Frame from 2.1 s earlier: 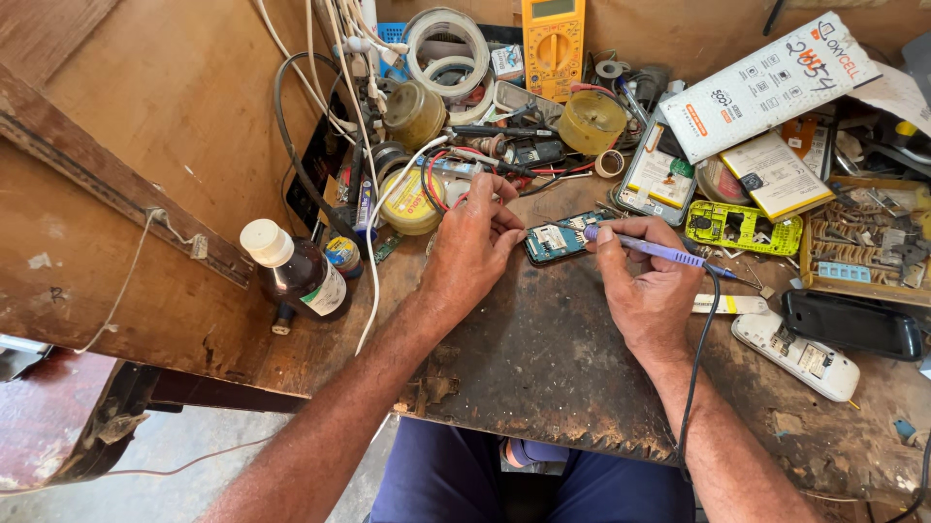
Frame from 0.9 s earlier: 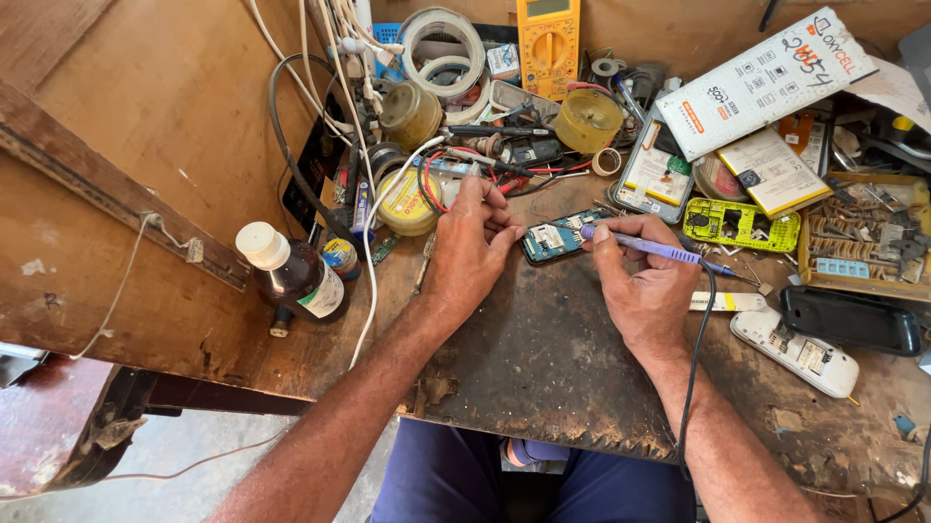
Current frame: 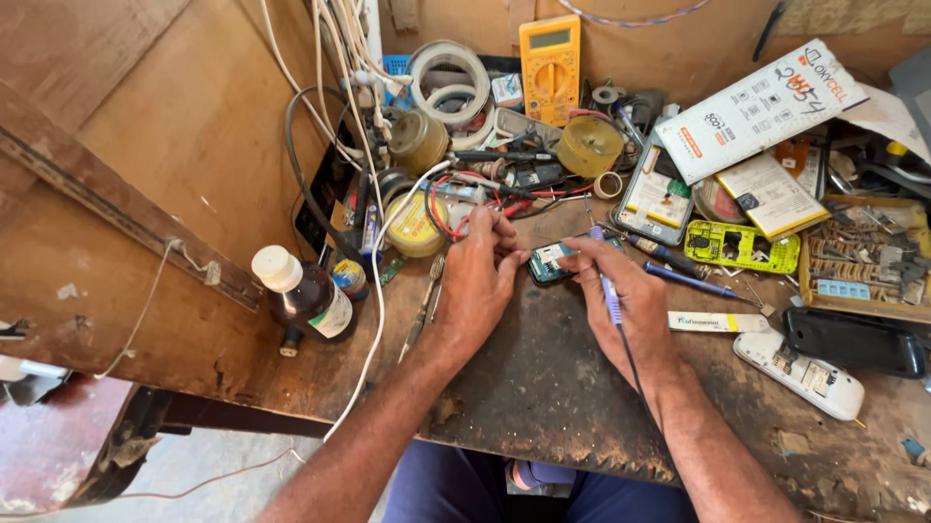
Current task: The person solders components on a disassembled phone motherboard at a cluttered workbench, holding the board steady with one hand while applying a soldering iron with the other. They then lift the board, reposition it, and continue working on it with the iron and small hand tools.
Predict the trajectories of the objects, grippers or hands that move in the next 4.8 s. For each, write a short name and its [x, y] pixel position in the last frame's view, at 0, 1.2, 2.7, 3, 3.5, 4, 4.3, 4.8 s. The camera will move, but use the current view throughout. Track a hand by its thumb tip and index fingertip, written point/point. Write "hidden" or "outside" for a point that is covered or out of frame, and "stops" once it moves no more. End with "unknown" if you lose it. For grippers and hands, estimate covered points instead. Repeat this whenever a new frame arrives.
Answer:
purple soldering iron: [605, 276] [618, 270] [638, 276] [635, 274] stops
left hand: [520, 250]/[503, 232] [529, 250]/[511, 235] [538, 245]/[516, 230] stops
right hand: [583, 259]/[573, 240] [593, 257]/[583, 239] [608, 263]/[613, 259] stops

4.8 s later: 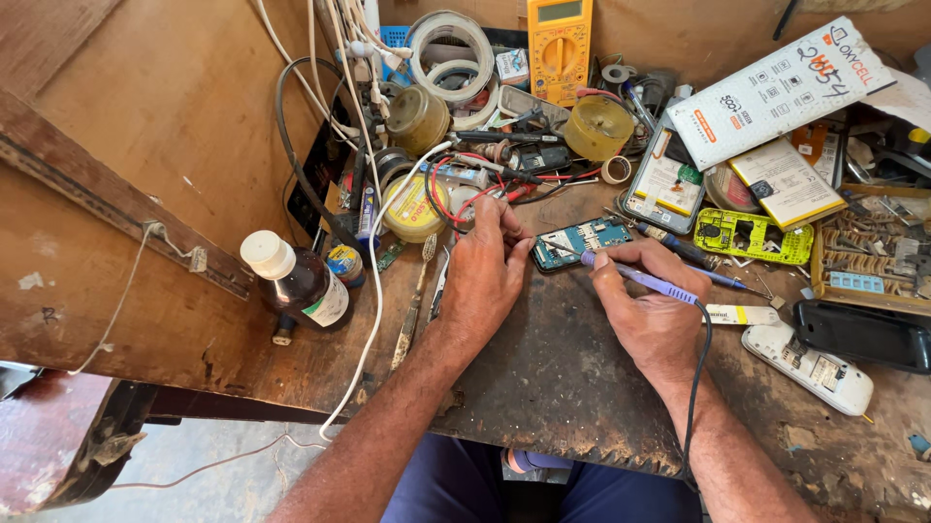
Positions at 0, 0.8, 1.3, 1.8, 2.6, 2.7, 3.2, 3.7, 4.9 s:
purple soldering iron: [628, 272] [623, 270] [622, 267] [618, 265] [630, 244] [627, 238] [597, 240] [596, 241] [604, 231]
left hand: [527, 238]/[506, 223] [524, 235]/[503, 220] [522, 232]/[500, 217] [520, 231]/[499, 215] [517, 228]/[496, 211] [517, 227]/[494, 210] [515, 223]/[494, 207] [518, 222]/[496, 204] [524, 216]/[504, 191]
right hand: [600, 259]/[605, 256] [596, 256]/[601, 254] [594, 252]/[599, 249] [589, 251]/[595, 247] [604, 229]/[609, 214] [604, 224]/[608, 197] [567, 230]/[560, 214] [564, 232]/[562, 218] [571, 222]/[571, 210]

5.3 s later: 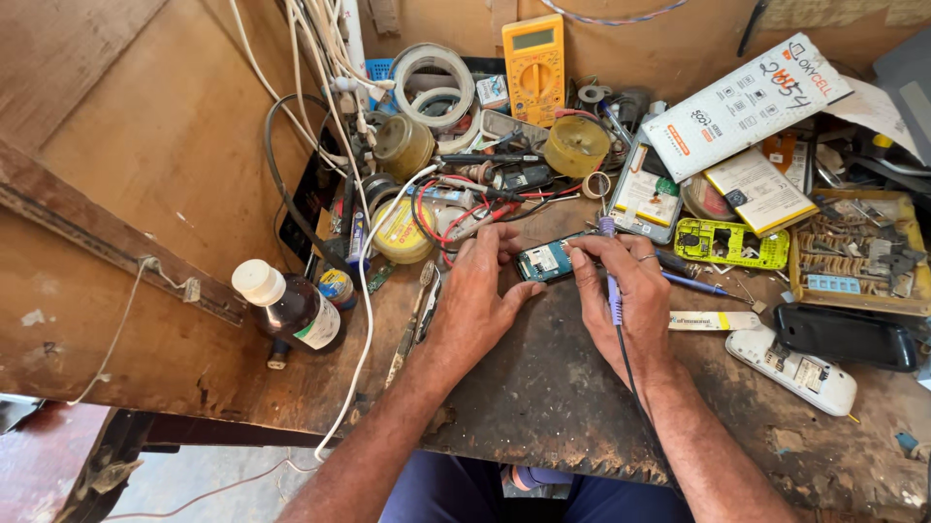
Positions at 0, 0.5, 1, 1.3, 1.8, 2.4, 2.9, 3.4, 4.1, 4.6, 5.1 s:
opened phone with blue motherboard: [560, 257] [579, 255] [578, 250] [580, 254] [589, 257] [599, 253] stops
purple soldering iron: [611, 270] [632, 270] [634, 269] [638, 270] [648, 272] [658, 285] [650, 297] stops
left hand: [537, 287]/[511, 234] [549, 289]/[528, 236] [547, 277]/[533, 235] [542, 245]/[535, 243] [542, 251]/[542, 244] [549, 249]/[551, 234] [550, 249]/[543, 224] stops
right hand: [576, 255]/[577, 239] [592, 255]/[594, 239] [596, 251]/[598, 239] [600, 252]/[602, 240] [617, 252]/[610, 233] [627, 273]/[628, 257] [622, 282]/[628, 276] stops

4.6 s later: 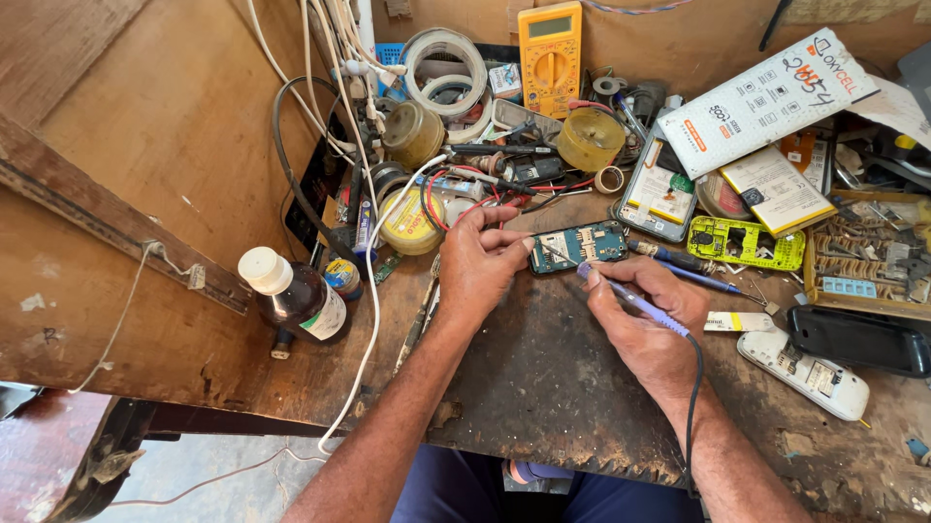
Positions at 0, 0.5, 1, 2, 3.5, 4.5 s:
opened phone with blue motherboard: [576, 247] [579, 247] [579, 246] [581, 246] [590, 250] [606, 268]
purple soldering iron: [620, 292] [621, 292] [622, 291] [646, 285] [661, 284] [801, 287]
left hand: [526, 241]/[512, 214] [528, 241]/[512, 214] [530, 241]/[514, 214] [531, 240]/[517, 212] [543, 247]/[521, 218] [567, 282]/[551, 241]
right hand: [593, 278]/[598, 269] [593, 278]/[599, 269] [595, 278]/[599, 271] [615, 266]/[620, 258] [635, 265]/[641, 254] [775, 274]/[791, 260]

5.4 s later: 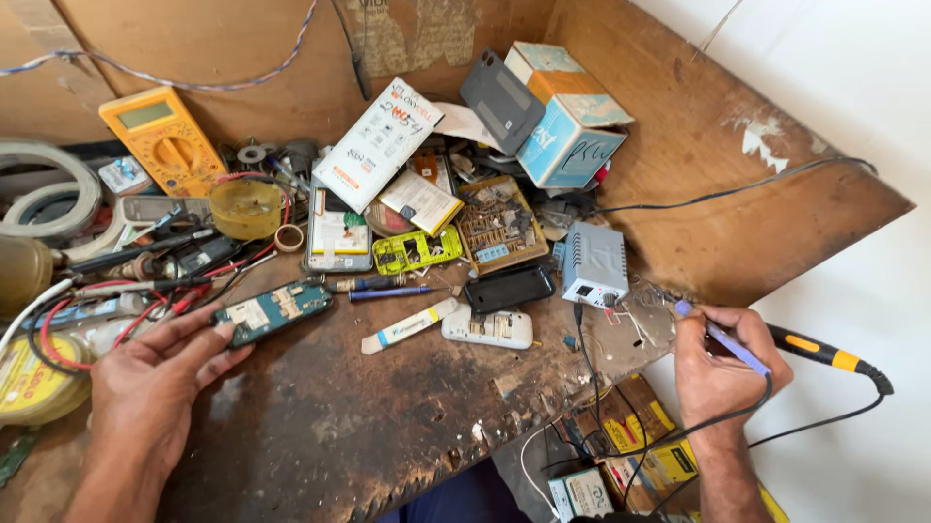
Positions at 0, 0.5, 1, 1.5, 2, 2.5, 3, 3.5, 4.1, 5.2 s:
purple soldering iron: [716, 333] [653, 319] [612, 339] [609, 336] [657, 328] [656, 315] [645, 309] hidden hidden hidden
left hand: [218, 330]/[219, 314] [209, 320]/[214, 303] [209, 321]/[217, 302] [209, 325]/[220, 303] [207, 325]/[217, 306] [205, 327]/[216, 306] [208, 325]/[218, 305] [213, 321]/[221, 303] [222, 314]/[231, 294] [221, 313]/[227, 291]
right hand: [696, 309]/[700, 317] [639, 309]/[646, 297] [668, 340]/[661, 320] [603, 344]/[626, 347] [662, 350]/[672, 354] [650, 313]/[660, 316] [634, 316]/[649, 312] [603, 290]/[616, 310] [596, 292]/[617, 311] unknown

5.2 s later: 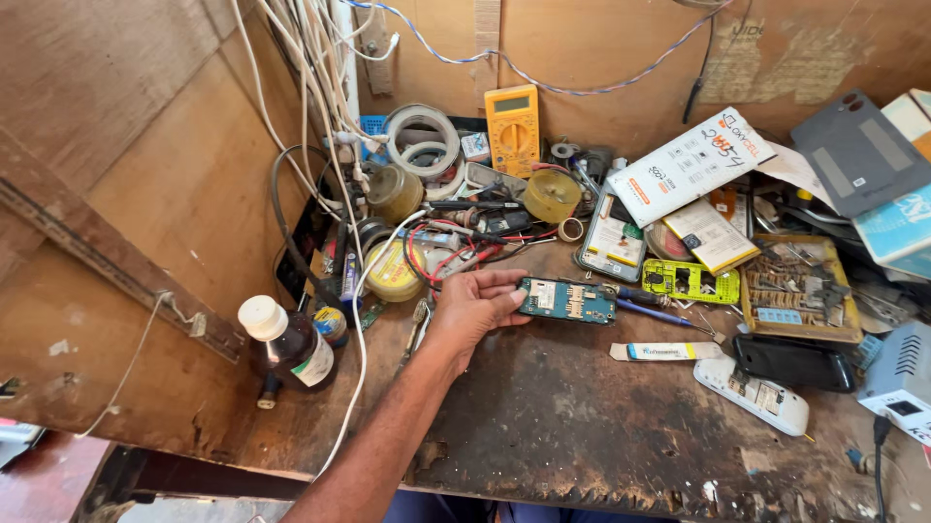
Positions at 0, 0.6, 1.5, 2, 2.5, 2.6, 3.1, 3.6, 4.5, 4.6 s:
opened phone with blue motherboard: [566, 301] [547, 324] [536, 323] [541, 329] [540, 329] [540, 329] [541, 328] [541, 328] [544, 289] [525, 242]
left hand: [521, 293]/[524, 276] [512, 284]/[520, 274] [529, 300]/[524, 273] [534, 303]/[531, 277] [536, 303]/[532, 279] [535, 303]/[533, 280] [536, 303]/[532, 279] [535, 303]/[531, 279] [530, 274]/[523, 253] [520, 261]/[514, 243]

